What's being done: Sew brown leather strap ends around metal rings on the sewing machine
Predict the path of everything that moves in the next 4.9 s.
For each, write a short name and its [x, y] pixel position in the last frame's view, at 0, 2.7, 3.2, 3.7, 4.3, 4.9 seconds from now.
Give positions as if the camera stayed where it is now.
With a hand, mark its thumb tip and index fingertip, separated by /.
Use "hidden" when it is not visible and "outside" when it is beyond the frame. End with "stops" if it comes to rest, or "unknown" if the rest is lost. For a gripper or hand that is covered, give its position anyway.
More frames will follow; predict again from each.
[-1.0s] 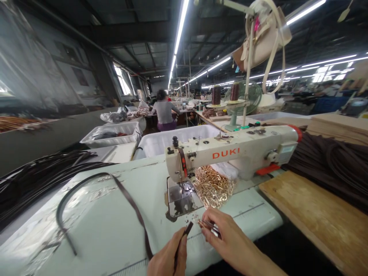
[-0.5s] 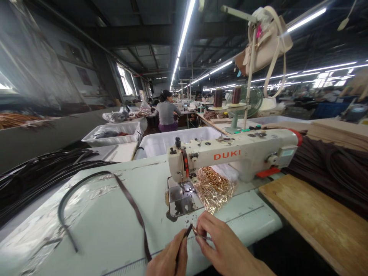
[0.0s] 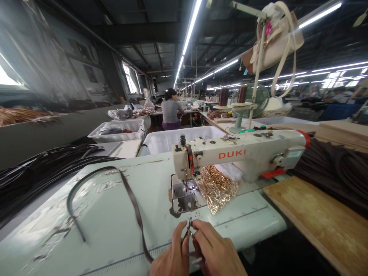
brown leather strap: [130, 192] hidden [135, 200] [137, 197] [138, 161] [135, 158]
metal ring clasp: [191, 233] hidden [202, 250] [198, 239] [189, 196] [188, 195]

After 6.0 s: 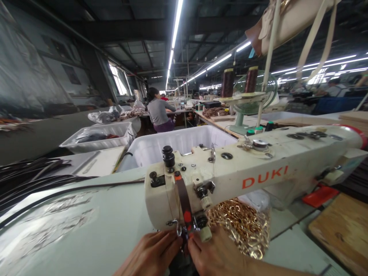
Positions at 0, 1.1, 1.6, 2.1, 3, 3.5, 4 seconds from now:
brown leather strap: [89, 186] [86, 190] [84, 191] [78, 198] [46, 201] [75, 188] [34, 199]
metal ring clasp: [185, 245] [188, 253] [185, 250] [183, 251] hidden hidden hidden
left hand: [177, 253]/[184, 242] [176, 250]/[183, 249] [174, 242]/[183, 242] [174, 234]/[178, 240] [175, 238]/[177, 239] [177, 244]/[175, 232] [172, 244]/[175, 237]
right hand: [195, 248]/[193, 252] [201, 250]/[198, 248] [204, 243]/[198, 242] [200, 256]/[192, 252] [197, 252]/[187, 258] unknown

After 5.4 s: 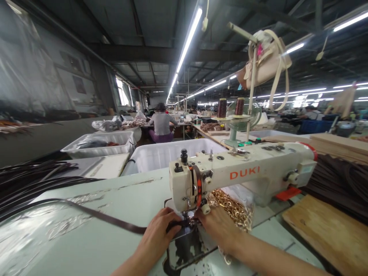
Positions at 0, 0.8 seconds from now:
brown leather strap: [83, 209] [101, 209]
right hand: [203, 219]/[196, 219] [203, 216]/[205, 218]

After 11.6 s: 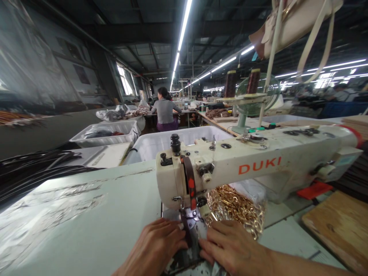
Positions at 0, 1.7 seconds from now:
brown leather strap: [189, 242] [177, 226]
left hand: [190, 243]/[190, 239] [183, 217]/[182, 218]

